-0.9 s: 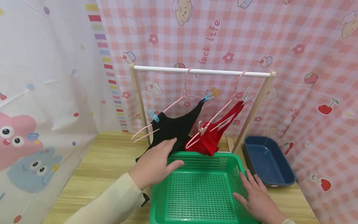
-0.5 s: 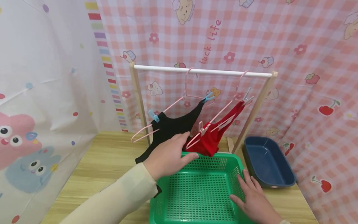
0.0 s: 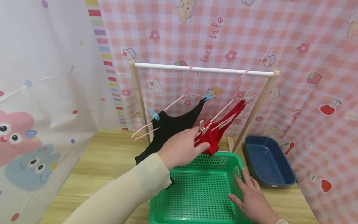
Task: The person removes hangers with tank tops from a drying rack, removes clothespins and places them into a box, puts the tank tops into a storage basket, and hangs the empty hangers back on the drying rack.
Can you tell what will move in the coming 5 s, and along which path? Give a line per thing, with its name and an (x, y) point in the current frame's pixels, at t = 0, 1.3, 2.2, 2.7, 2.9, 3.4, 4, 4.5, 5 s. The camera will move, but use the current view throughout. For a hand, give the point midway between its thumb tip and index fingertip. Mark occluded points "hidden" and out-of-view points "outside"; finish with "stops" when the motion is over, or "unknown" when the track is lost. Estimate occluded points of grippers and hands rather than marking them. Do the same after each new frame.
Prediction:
pink clothes hanger: (225, 111) (226, 111) (223, 107) (220, 104) (218, 105) (214, 109) (207, 117) (203, 130) (203, 139)
red tank top: (214, 134) (215, 135) (212, 133) (211, 131) (210, 131) (207, 134) (204, 140) (200, 147) (200, 149)
pink clothespin: (202, 127) (202, 126) (195, 122) (190, 122) (187, 124) (180, 131) (171, 140) (167, 152) (168, 161)
gray clothespin: (248, 94) (250, 94) (247, 91) (245, 89) (244, 89) (241, 93) (236, 102) (227, 118) (229, 127)
left hand: (204, 139) (203, 135) (196, 129) (192, 128) (190, 129) (185, 134) (176, 143) (171, 152) (172, 161)

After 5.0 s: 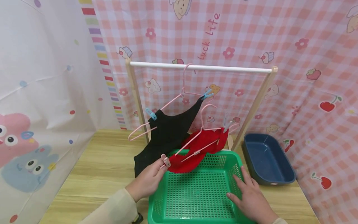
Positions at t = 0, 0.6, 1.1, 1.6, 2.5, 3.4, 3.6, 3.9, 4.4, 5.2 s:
pink clothes hanger: (201, 138) (204, 147) (208, 157) (208, 163) (207, 169) (207, 170) (207, 170) (207, 171) (207, 173) (208, 170)
red tank top: (199, 148) (200, 150) (201, 154) (200, 156) (200, 158) stops
pink clothespin: (166, 161) (165, 168) (165, 173) (163, 175) (159, 178) stops
gray clothespin: (227, 125) (231, 137) (235, 152) (236, 161) (237, 170) (237, 173) (236, 173) (236, 173) (235, 174) (240, 169)
left hand: (170, 160) (170, 170) (168, 175) (166, 177) stops

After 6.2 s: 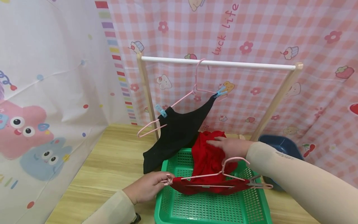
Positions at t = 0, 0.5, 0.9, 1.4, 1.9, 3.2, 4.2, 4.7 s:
red tank top: (209, 167) (209, 167) (208, 167) (210, 168) (208, 168) (207, 177) stops

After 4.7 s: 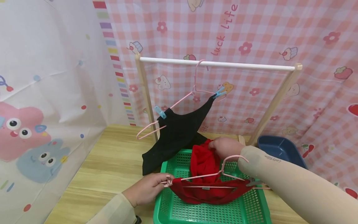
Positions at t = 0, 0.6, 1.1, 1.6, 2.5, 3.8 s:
right hand: (211, 150) (209, 153) (213, 152) (213, 156) (213, 165) (215, 153)

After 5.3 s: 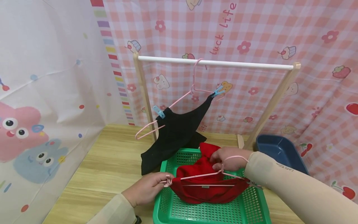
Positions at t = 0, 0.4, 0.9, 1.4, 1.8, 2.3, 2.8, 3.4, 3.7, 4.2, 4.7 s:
right hand: (210, 166) (209, 153) (209, 152) (211, 152) (212, 154) (212, 158) (215, 164) (219, 171) (221, 171) (221, 167) (223, 166)

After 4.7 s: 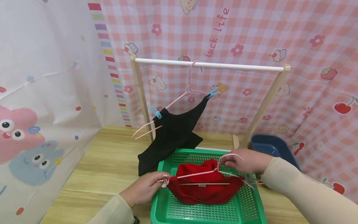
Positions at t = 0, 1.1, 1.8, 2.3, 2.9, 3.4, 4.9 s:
pink clothes hanger: (216, 174) (213, 168) (211, 168) (211, 169) (212, 167) (215, 168) (216, 165)
pink clothespin: (166, 182) (165, 178) (163, 177) (163, 178) (165, 174) (167, 174) (168, 170)
gray clothespin: (249, 182) hidden (244, 170) (244, 170) (245, 169) (246, 167) (246, 166)
right hand: (218, 165) (229, 168) (236, 167) (237, 169) (239, 169) (241, 165) (243, 166)

